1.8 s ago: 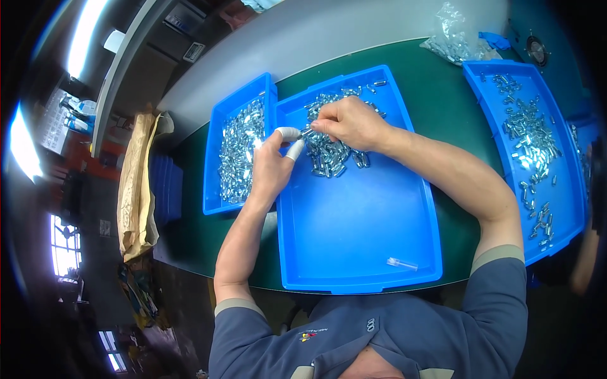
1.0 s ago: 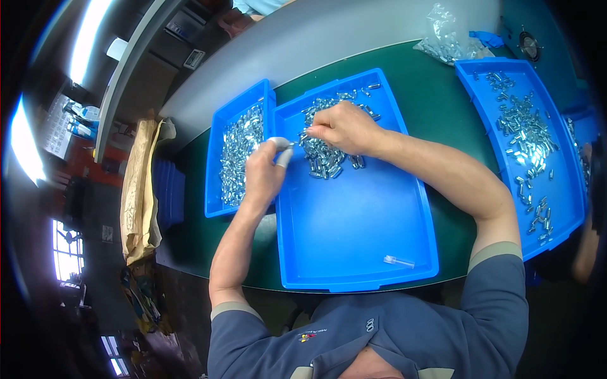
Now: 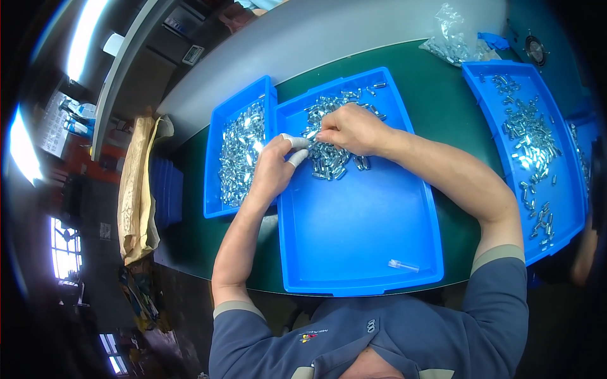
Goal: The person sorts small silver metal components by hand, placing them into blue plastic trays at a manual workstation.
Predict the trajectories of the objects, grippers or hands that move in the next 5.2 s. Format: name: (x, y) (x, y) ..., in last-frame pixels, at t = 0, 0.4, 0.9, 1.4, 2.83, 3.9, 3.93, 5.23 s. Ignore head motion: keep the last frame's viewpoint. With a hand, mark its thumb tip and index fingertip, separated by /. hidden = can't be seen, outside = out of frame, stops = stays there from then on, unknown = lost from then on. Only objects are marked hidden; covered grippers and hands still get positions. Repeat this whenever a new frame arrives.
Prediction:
thin steel gauge pin: (315, 137) (312, 136) (308, 123) (311, 128) (313, 110) (327, 113) (327, 115) (367, 57)
small silver metal sleeve: (310, 143) (309, 141) (262, 138) hidden hidden hidden hidden hidden
left hand: (306, 153)/(305, 143) (305, 151)/(305, 143) (262, 142)/(260, 133) (300, 146)/(298, 139) (293, 137)/(291, 118) (316, 127)/(313, 118) (317, 128)/(314, 118) (251, 144)/(246, 135)
right hand: (319, 136)/(330, 138) (316, 134)/(328, 140) (313, 121)/(325, 131) (316, 123)/(327, 131) (317, 109)/(329, 118) (329, 111)/(338, 116) (329, 111)/(338, 116) (371, 57)/(368, 72)

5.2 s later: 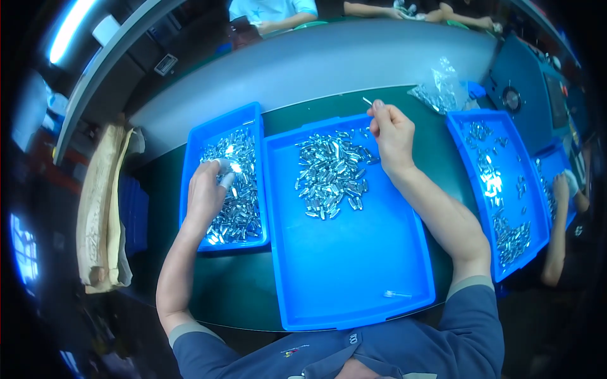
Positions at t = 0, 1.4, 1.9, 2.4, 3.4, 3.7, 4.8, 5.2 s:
thin steel gauge pin: (368, 101) (350, 109) (328, 158) (307, 158) (304, 134) (298, 143) (299, 147) (303, 129)
left hand: (234, 176)/(230, 166) (331, 178)/(335, 170) (289, 164)/(288, 151) (292, 162)/(294, 149) (247, 150)/(247, 143) (289, 169)/(293, 158) (290, 160)/(288, 152) (242, 144)/(239, 132)
right hand: (374, 102)/(366, 116) (360, 109)/(354, 122) (334, 153)/(337, 158) (314, 153)/(316, 155) (308, 130)/(313, 141) (305, 139)/(311, 147) (304, 144)/(315, 154) (310, 124)/(315, 135)

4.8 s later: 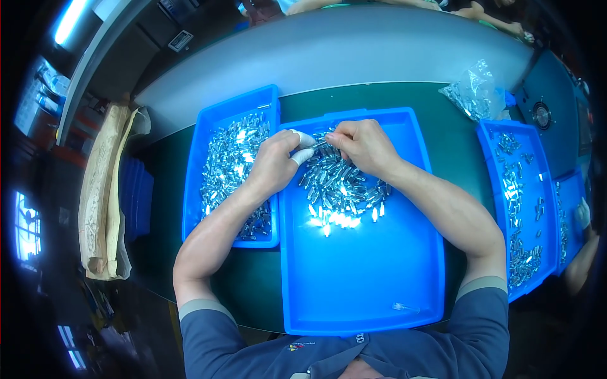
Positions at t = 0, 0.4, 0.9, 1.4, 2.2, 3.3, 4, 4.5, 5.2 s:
thin steel gauge pin: (322, 139) (327, 120) (323, 124) (321, 131) (321, 138) (320, 132) (321, 134) (329, 112) (319, 134)
small silver metal sleeve: hidden hidden hidden (308, 128) (313, 141) hidden hidden hidden hidden
left hand: (310, 152)/(308, 142) (257, 131)/(255, 117) (317, 155)/(321, 143) (303, 131)/(298, 122) (308, 147)/(309, 137) (303, 133)/(300, 123) (309, 141)/(312, 132) (268, 131)/(268, 115) (305, 136)/(303, 125)
right hand: (327, 137)/(338, 148) (336, 115)/(340, 128) (333, 118)/(337, 130) (329, 125)/(335, 137) (328, 132)/(334, 144) (330, 126)/(334, 135) (330, 127)/(333, 139) (341, 106)/(341, 123) (328, 127)/(333, 136)

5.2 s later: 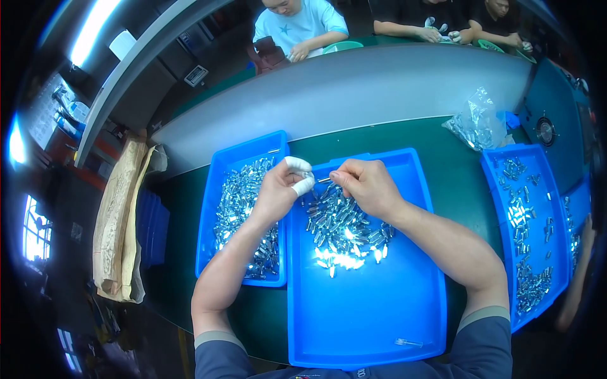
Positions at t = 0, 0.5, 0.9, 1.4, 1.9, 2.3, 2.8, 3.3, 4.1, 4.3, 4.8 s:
thin steel gauge pin: (324, 180) (327, 177) (328, 180) (330, 180) (330, 175) (331, 174) (331, 174) (324, 180) (524, 120) (528, 126) (467, 168)
small silver metal sleeve: (309, 175) (317, 179) (323, 182) (323, 181) (323, 177) (322, 176) (321, 176) (316, 176) (531, 109) (534, 116) (470, 158)
left hand: (312, 181)/(311, 170) (315, 183)/(314, 173) (322, 188)/(322, 180) (321, 187)/(322, 176) (320, 184)/(322, 176) (319, 183)/(321, 176) (317, 182)/(319, 177) (315, 179)/(316, 176) (318, 176)/(323, 176) (319, 176)/(324, 176) (325, 185)/(328, 182)
right hand: (332, 173)/(338, 181) (334, 170)/(340, 180) (330, 178)/(334, 187) (335, 176)/(338, 185) (335, 169)/(337, 180) (335, 167)/(337, 180) (335, 166)/(338, 182) (330, 184)/(333, 190) (524, 125)/(509, 111) (527, 131)/(513, 117) (471, 182)/(460, 177)

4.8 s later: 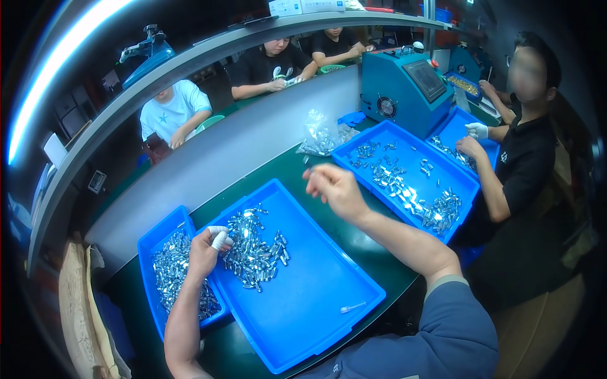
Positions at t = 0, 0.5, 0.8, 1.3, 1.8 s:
thin steel gauge pin: (307, 169) (306, 251) (314, 254) (318, 242) (322, 239)
small silver metal sleeve: (306, 161) (300, 253) (306, 256) (310, 245) (316, 241)
left hand: (224, 232)/(227, 230) (299, 258)/(296, 259) (309, 263)/(305, 257) (312, 249)/(308, 244) (318, 245)/(316, 236)
right hand: (314, 175)/(306, 177) (311, 256)/(311, 250) (319, 256)/(322, 253) (323, 237)/(328, 251) (327, 233)/(328, 248)

